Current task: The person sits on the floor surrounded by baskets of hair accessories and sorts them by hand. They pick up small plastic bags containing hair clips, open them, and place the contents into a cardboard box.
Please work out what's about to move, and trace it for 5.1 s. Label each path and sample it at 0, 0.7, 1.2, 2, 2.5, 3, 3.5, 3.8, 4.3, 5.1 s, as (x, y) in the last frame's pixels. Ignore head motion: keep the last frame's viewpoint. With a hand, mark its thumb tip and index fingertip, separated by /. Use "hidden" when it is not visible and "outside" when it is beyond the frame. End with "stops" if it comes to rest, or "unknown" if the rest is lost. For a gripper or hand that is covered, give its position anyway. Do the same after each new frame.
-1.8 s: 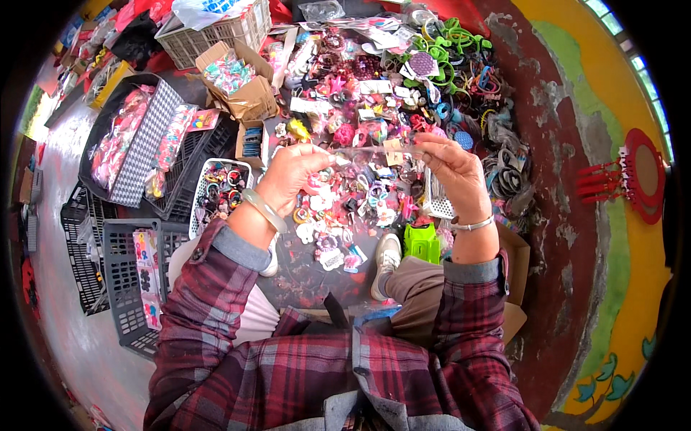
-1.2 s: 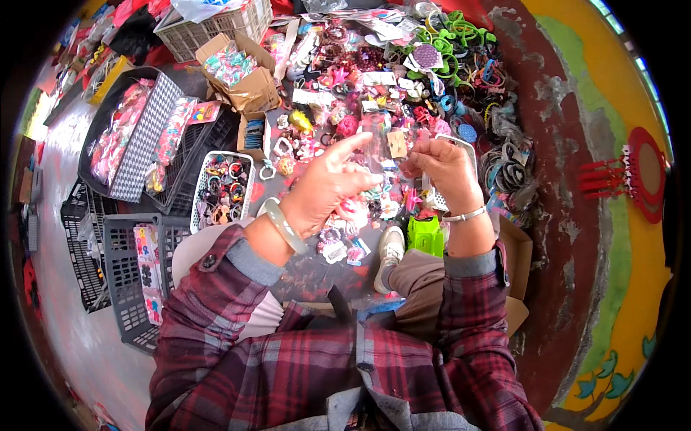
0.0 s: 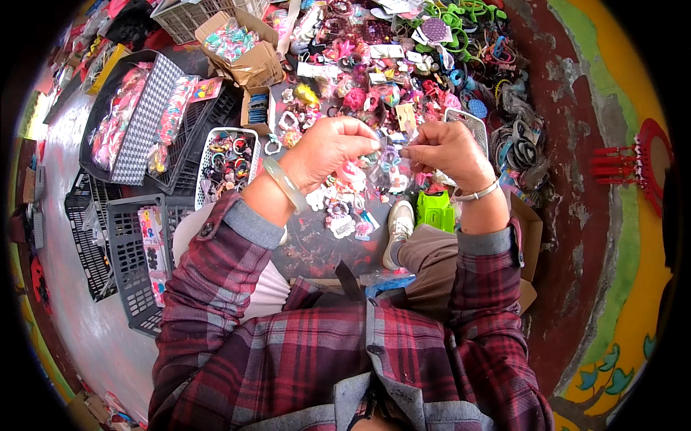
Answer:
small clear plastic bag: (393, 153) (386, 143) (393, 134) (387, 132) (354, 99) (344, 92) (372, 109) (378, 115) (379, 120) (369, 123)
pink and white flower hair tie: hidden hidden hidden hidden (355, 141) (375, 127) (419, 111) (432, 110) (386, 133) (387, 139)
bunch of pink flower hair ties: (348, 172) hidden hidden (368, 178) (346, 155) (351, 153) hidden hidden hidden hidden
left hand: (375, 145)/(379, 145) (384, 152)/(395, 155) (385, 150)/(391, 148) (382, 142)/(390, 144) (357, 112)/(367, 114) (363, 110)/(378, 116) (365, 112)/(376, 115) (373, 121)/(382, 122) (382, 138)/(389, 139) (385, 137)/(393, 142)
right hand: (406, 151)/(411, 154) (397, 151)/(405, 148) (417, 146)/(413, 139) (410, 124)/(411, 119) (369, 153)/(371, 140) (396, 132)/(393, 128) (434, 121)/(437, 101) (441, 122)/(442, 98) (411, 145)/(395, 137) (407, 145)/(390, 130)

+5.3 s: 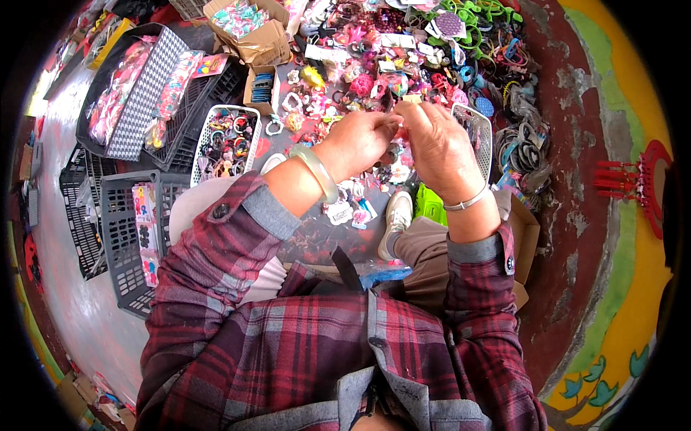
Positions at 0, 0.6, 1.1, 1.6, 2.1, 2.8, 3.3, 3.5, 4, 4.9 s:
small clear plastic bag: (389, 119) (394, 109) (408, 125) (397, 116) (395, 115) (404, 125) (405, 122) (393, 110) (388, 93) (399, 107)
bunch of pink flower hair ties: hidden hidden hidden hidden (382, 147) (384, 159) (383, 157) (367, 144) (367, 134) (383, 156)
left hand: (397, 125)/(403, 130) (409, 137)/(416, 130) (411, 136)/(423, 129) (413, 142)/(424, 133) (396, 116)/(411, 112) (402, 127)/(416, 127) (399, 124)/(415, 125) (381, 101)/(403, 105) (374, 90)/(393, 96) (397, 110)/(418, 116)
right hand: (419, 132)/(404, 109) (424, 133)/(430, 127) (426, 136)/(433, 127) (428, 133)/(435, 125) (445, 140)/(422, 121) (416, 155)/(411, 147) (420, 158)/(413, 151) (431, 135)/(420, 112) (430, 137)/(430, 121) (411, 128)/(410, 117)

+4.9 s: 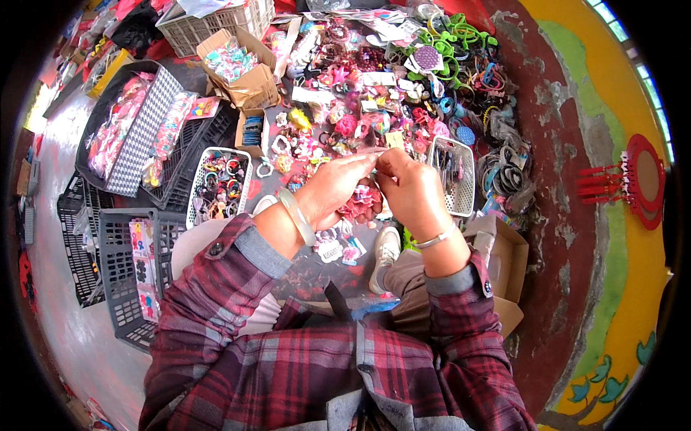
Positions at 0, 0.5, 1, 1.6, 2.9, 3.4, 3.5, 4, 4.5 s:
small clear plastic bag: (374, 152) (390, 148) (382, 120) (376, 134) (369, 148) (368, 127) (364, 126) (371, 131) (374, 143)
pink and white flower hair tie: hidden hidden (404, 156) hidden (391, 157) (398, 147) (397, 147) (395, 143) (392, 161)
teal flower hair tie: (387, 162) (383, 159) (383, 140) (373, 147) hidden (372, 151) (373, 154) hidden hidden
bunch of pink flower hair ties: (362, 198) (351, 186) (330, 166) hidden hidden (345, 180) (344, 181) (345, 189) (344, 175)
left hand: (371, 156)/(392, 159) (362, 138)/(389, 140) (340, 114)/(369, 116) (367, 155)/(369, 108) (370, 181)/(373, 179) (367, 148)/(369, 148) (367, 148)/(372, 147) (369, 153)/(379, 139) (366, 168)/(380, 157)
right hand: (386, 170)/(384, 160) (427, 172)/(429, 133) (400, 162)/(394, 151) (396, 162)/(392, 145) (396, 160)/(388, 144) (389, 165)/(383, 149) (386, 163)/(382, 145) (384, 165)/(376, 150) (382, 172)/(378, 160)

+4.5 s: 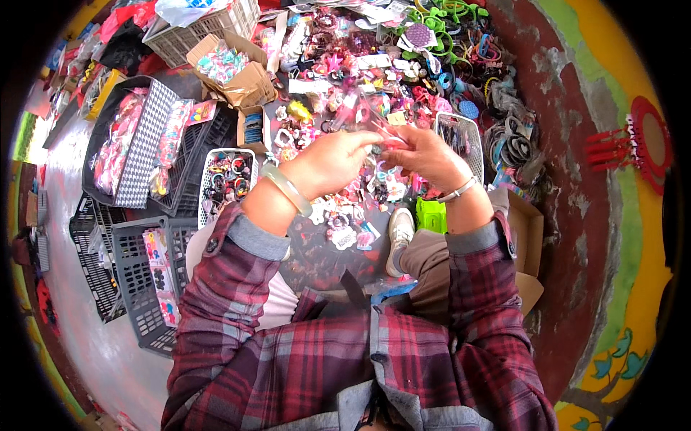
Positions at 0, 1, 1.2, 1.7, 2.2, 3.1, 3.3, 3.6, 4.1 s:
small clear plastic bag: (373, 124) (383, 91) (384, 87) (374, 93) (371, 103) stops
pink and white flower hair tie: (393, 140) (413, 108) (408, 110) (397, 118) (396, 127) (394, 129) (393, 126) (386, 130) (393, 131)
teal flower hair tie: hidden (391, 97) (384, 106) (375, 118) (372, 134) (373, 137) (369, 131) (370, 134) (373, 139)
bunch of pink flower hair ties: (345, 159) (336, 127) (349, 141) (348, 153) (347, 158) (357, 163) (359, 166) (359, 165) (353, 160)
left hand: (367, 150)/(380, 138) (348, 100)/(350, 82) (361, 107)/(367, 99) (366, 116)/(374, 113) (366, 117)/(373, 116) (373, 133)/(376, 127) (378, 140)/(380, 134) (375, 136)/(378, 133) (361, 114)/(380, 119)
right hand: (384, 152)/(380, 141) (416, 111)/(404, 105) (408, 116)/(400, 104) (398, 127)/(391, 114) (388, 135)/(382, 127) (391, 126)/(386, 125) (394, 124)/(387, 122) (391, 124)/(385, 121) (405, 119)/(396, 117)

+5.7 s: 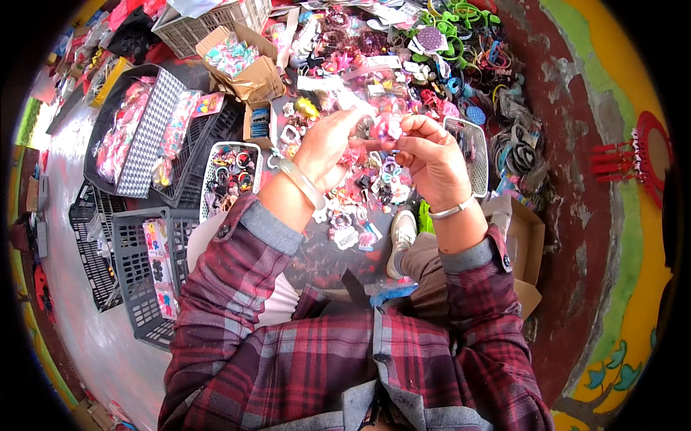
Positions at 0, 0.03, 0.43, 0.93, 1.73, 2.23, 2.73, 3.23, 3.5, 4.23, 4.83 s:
small clear plastic bag: (369, 101) (369, 100) (383, 115) (399, 134) (397, 120) (392, 127) (393, 128) (387, 131) (394, 129) (398, 147) (399, 164)
teal flower hair tie: hidden hidden (373, 137) hidden hidden hidden hidden (377, 145) (376, 146) (383, 158) hidden
pink flower hair tie with blue bead: (387, 128) (388, 128) (416, 122) (420, 120) (442, 131) (416, 143) (405, 162) (401, 159) (408, 153) (407, 143) (402, 158)
left hand: (362, 110)/(376, 112) (364, 111)/(378, 113) (374, 133)/(381, 122) (386, 151)/(391, 141) (381, 136)/(388, 131) (377, 135)/(387, 132) (375, 146)/(382, 130) (374, 146)/(381, 132) (374, 149)/(383, 133) (389, 165)/(397, 144) (406, 174)/(412, 167)
right hand: (403, 136)/(405, 126) (406, 134)/(407, 125) (433, 125)/(433, 107) (438, 128)/(434, 115) (457, 123)/(453, 118) (418, 150)/(415, 135) (404, 174)/(401, 157) (412, 171)/(402, 160) (423, 164)/(416, 152) (422, 151)/(418, 139) (418, 155)/(410, 150)

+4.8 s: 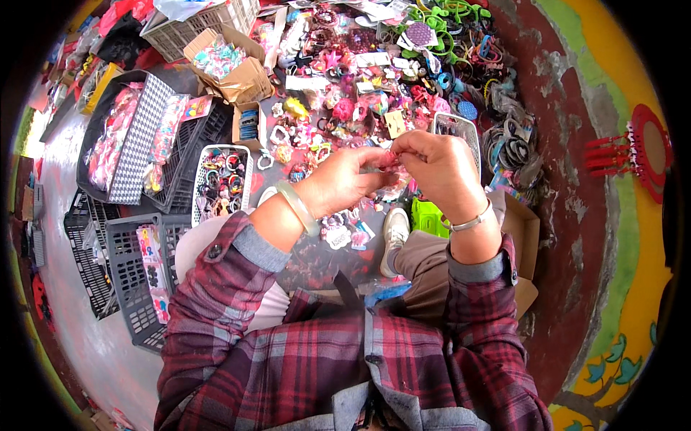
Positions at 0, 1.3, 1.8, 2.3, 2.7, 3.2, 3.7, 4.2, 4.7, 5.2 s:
small clear plastic bag: (387, 164) (352, 100) (365, 120) (382, 152) (376, 174) (378, 178) (381, 180) (386, 177) (387, 176) (376, 148)
pink and white flower hair tie: hidden (369, 121) (381, 150) (383, 182) (373, 199) (371, 198) (372, 198) (371, 199) (374, 196) (376, 172)
teal flower hair tie: hidden hidden (356, 154) (360, 177) (353, 189) (351, 190) (352, 193) (353, 185) (353, 177) (353, 169)
pink flower hair tie with purple and orange beads: hidden hidden (403, 134) (460, 114) (432, 127) (412, 153) (406, 154) (407, 166) (397, 166) (389, 133)
bunch of pink flower hair ties: hidden hidden hidden (373, 137) (378, 152) (372, 156) (378, 157) (380, 161) (381, 160) (363, 127)
left hand: (393, 174)/(400, 167) (348, 108)/(350, 110) (363, 129)/(359, 134) (379, 153)/(382, 150) (383, 171)/(391, 156) (382, 172)/(390, 157) (382, 178)/(394, 161) (385, 177)/(396, 165) (388, 176)/(402, 158) (372, 139)/(383, 125)
right hand: (406, 155)/(397, 149) (338, 161)/(336, 151) (413, 127)/(405, 140) (467, 122)/(461, 106) (438, 136)/(439, 120) (420, 159)/(421, 141) (414, 161)/(414, 143) (419, 173)/(415, 158) (410, 178)/(403, 164) (413, 126)/(403, 116)

